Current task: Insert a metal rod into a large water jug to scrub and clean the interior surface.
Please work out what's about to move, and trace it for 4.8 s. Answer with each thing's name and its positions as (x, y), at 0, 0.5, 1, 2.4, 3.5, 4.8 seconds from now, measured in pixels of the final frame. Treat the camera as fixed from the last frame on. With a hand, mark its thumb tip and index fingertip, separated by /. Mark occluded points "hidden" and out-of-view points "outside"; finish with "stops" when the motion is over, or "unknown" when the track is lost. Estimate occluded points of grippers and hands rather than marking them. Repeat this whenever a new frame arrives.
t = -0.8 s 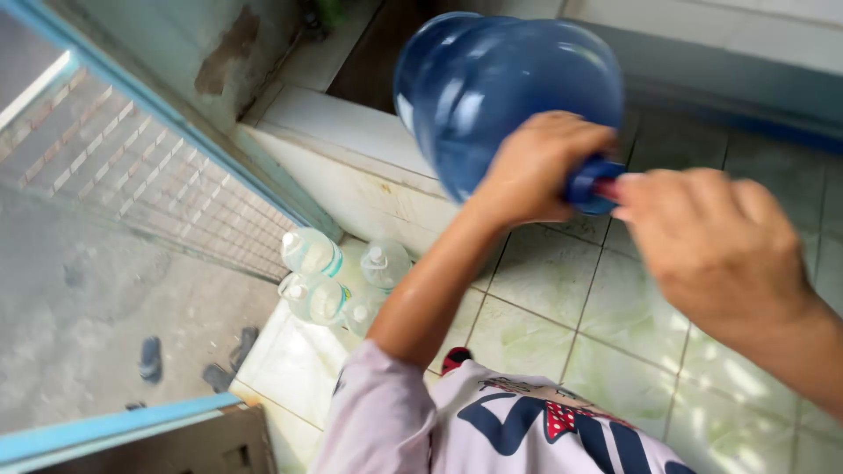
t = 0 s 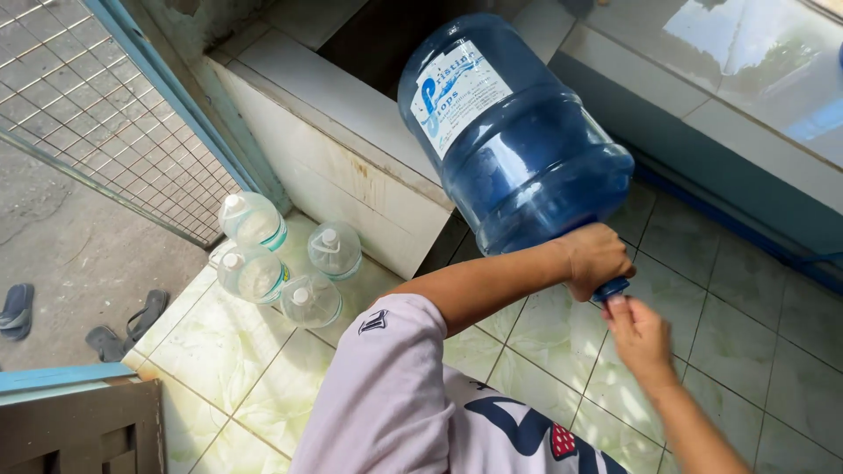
large blue water jug: (514, 138) (499, 132) (479, 131) (469, 118) (450, 117) (408, 116)
metal scrubbing rod with red handle: (614, 302) (591, 306) (572, 289) (569, 276) (534, 283) (540, 268)
left hand: (585, 286)/(609, 280) (554, 283)/(597, 280) (558, 279)/(583, 262) (543, 274)/(573, 258) (511, 272)/(536, 267) (490, 254)/(515, 248)
right hand: (613, 297)/(605, 308) (602, 294)/(584, 315) (573, 280)/(565, 294) (576, 269)/(564, 292) (543, 263)/(538, 291) (563, 296)/(566, 316)

